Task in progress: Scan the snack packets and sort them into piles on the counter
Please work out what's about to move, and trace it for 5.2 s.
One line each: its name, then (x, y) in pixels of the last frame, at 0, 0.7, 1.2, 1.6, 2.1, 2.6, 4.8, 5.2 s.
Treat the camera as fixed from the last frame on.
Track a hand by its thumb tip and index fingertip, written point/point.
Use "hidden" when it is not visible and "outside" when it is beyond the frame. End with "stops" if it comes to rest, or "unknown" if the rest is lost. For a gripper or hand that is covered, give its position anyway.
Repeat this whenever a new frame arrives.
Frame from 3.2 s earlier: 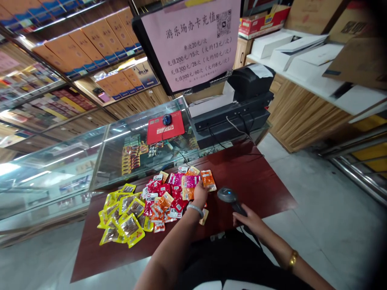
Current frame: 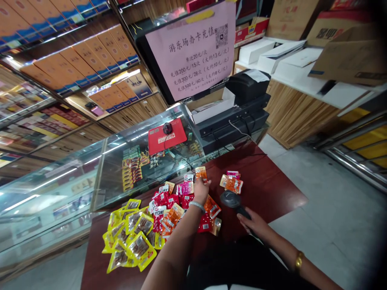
gray handheld barcode scanner: (233, 202) (237, 194) (240, 202) (236, 208) (238, 204) (239, 202) (231, 200) (236, 200)
orange snack packet: (201, 174) (217, 185) (224, 191) (224, 191) (224, 191) (224, 191) hidden hidden
orange snack packet: (211, 207) (211, 207) (211, 207) (212, 199) (216, 189) (231, 183) hidden hidden
orange snack packet: (215, 226) (215, 226) (215, 226) (215, 226) (215, 226) (215, 226) hidden (226, 184)
left hand: (211, 182)/(206, 179) (219, 192)/(213, 186) (218, 200)/(212, 189) (209, 198)/(204, 192) (211, 185)/(212, 187) (216, 200)/(214, 193) unknown
right hand: (237, 214)/(236, 215) (240, 206)/(239, 206) (244, 214)/(244, 216) (241, 220)/(241, 219) (241, 218)/(241, 216) (242, 215)/(242, 214) (235, 213)/(233, 207) (239, 214)/(238, 210)

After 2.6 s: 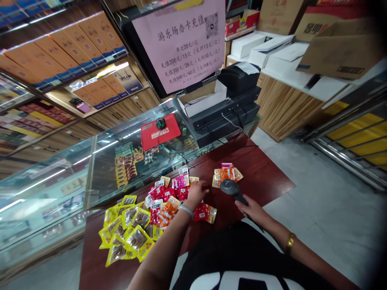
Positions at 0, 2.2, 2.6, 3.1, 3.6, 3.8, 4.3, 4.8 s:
gray handheld barcode scanner: (232, 190) (224, 189) (229, 189) (226, 194) (225, 194) (221, 194) (215, 196) (216, 192)
orange snack packet: (209, 213) hidden (220, 175) (248, 185) stops
red snack packet: (199, 213) (199, 213) (199, 213) (204, 198) (208, 191) (220, 180) hidden hidden
red snack packet: hidden hidden hidden hidden hidden hidden (197, 193) (210, 193)
right hand: (234, 201)/(235, 201) (228, 200)/(226, 195) (231, 200)/(231, 197) (231, 206)/(230, 203) (228, 205)/(228, 202) (224, 206)/(224, 201) (218, 208)/(217, 201) (220, 203)/(219, 198)

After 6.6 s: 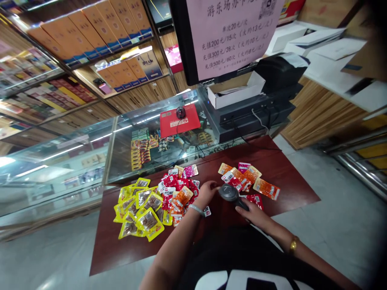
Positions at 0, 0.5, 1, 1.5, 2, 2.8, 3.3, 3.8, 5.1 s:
gray handheld barcode scanner: (231, 195) (224, 200) (226, 199) (225, 196) (218, 199) (211, 216) (223, 193) (218, 192) (219, 191)
red snack packet: (218, 188) (228, 183) (228, 183) hidden hidden hidden hidden hidden hidden
red snack packet: (206, 211) (206, 211) (223, 198) (237, 188) (237, 188) (237, 188) hidden hidden hidden
left hand: (218, 189)/(215, 184) (205, 209)/(193, 207) unknown
right hand: (235, 207)/(233, 200) (229, 212)/(227, 206) (231, 211)/(228, 203) (230, 208)/(227, 202) (222, 212)/(221, 205) (217, 229)/(214, 213) (221, 203)/(221, 198) (217, 202)/(219, 199) (217, 201)/(219, 198)

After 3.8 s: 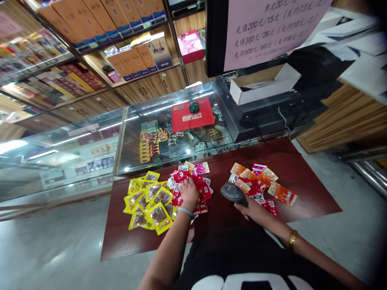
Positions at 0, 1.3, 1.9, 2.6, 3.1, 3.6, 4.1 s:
red snack packet: hidden (219, 192) (227, 180) stops
red snack packet: hidden hidden (209, 195) (210, 190) (239, 184) (239, 184) hidden
left hand: (201, 189)/(195, 180) (215, 190)/(215, 181) (202, 193)/(197, 188) (208, 193)/(203, 190) (211, 191)/(212, 183) (209, 183)/(208, 186) (213, 181)/(212, 181)

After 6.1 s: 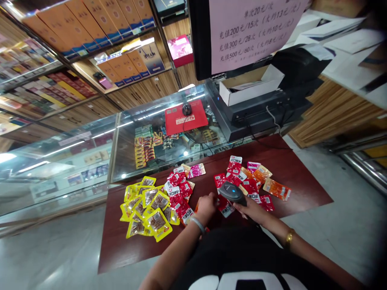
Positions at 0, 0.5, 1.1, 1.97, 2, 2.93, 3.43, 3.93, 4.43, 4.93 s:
gray handheld barcode scanner: (232, 193) (232, 195) (227, 195) (228, 189) (228, 188) (227, 189) (227, 188) (227, 188) (228, 188) (228, 185)
red snack packet: (225, 207) (207, 187) (211, 185) (221, 167) (221, 167) hidden hidden hidden hidden hidden
pink snack packet: (197, 170) (197, 170) (197, 170) (206, 175) (208, 173) (228, 169) (228, 169) (228, 169) hidden hidden
red snack packet: hidden hidden hidden hidden hidden (184, 172) (189, 172) (207, 171) (229, 170) hidden
orange snack packet: hidden hidden hidden hidden hidden hidden hidden (187, 174) (191, 175) (211, 179)
left hand: (218, 204)/(216, 201) (203, 187)/(199, 189) (213, 190)/(208, 183) (203, 178)/(200, 173) (205, 179)/(201, 174) (185, 174)/(175, 168) (186, 173)/(183, 169) unknown
right hand: (233, 204)/(232, 202) (233, 205)/(231, 202) (227, 205)/(226, 199) (228, 197)/(228, 196) (228, 197)/(228, 195) (227, 198)/(228, 197) (226, 197)/(228, 198) (227, 197)/(227, 195) (227, 197)/(228, 197) (227, 194)/(228, 193)

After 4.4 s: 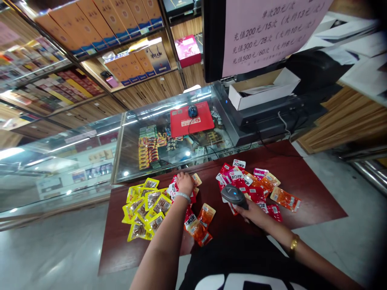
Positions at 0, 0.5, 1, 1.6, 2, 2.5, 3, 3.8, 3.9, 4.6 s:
gray handheld barcode scanner: (234, 196) (235, 193) (235, 198) (236, 205) (241, 208) (242, 208) (236, 209) (231, 203) (229, 202) (231, 197)
orange snack packet: (195, 180) (216, 185) (250, 190) (250, 190) (250, 190) (250, 190) (250, 190) hidden hidden hidden
orange snack packet: (206, 215) (206, 215) (206, 215) (217, 204) (215, 196) hidden hidden hidden hidden hidden
orange snack packet: hidden hidden hidden hidden hidden (220, 225) (230, 217) (245, 203) stops
red snack packet: hidden hidden hidden hidden hidden hidden (190, 202) (195, 201) (202, 200) (215, 195)
left hand: (194, 182)/(189, 177) (215, 185)/(212, 180) (214, 203)/(212, 194) (213, 196)/(212, 188) (213, 191)/(212, 189) (224, 235)/(221, 223) unknown

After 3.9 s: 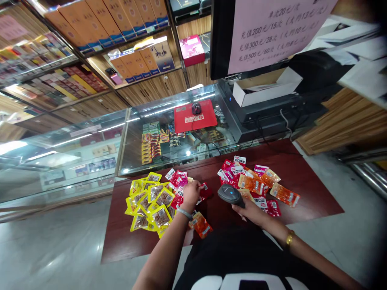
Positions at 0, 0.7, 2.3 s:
gray handheld barcode scanner: (230, 195) (232, 190) (221, 208)
red snack packet: (204, 192) (217, 187) hidden
orange snack packet: (201, 225) (201, 225) (205, 198)
left hand: (201, 187)/(199, 187) (216, 187)/(215, 182) (204, 200)/(205, 195)
right hand: (231, 206)/(231, 203) (232, 200)/(233, 201) (223, 221)/(220, 212)

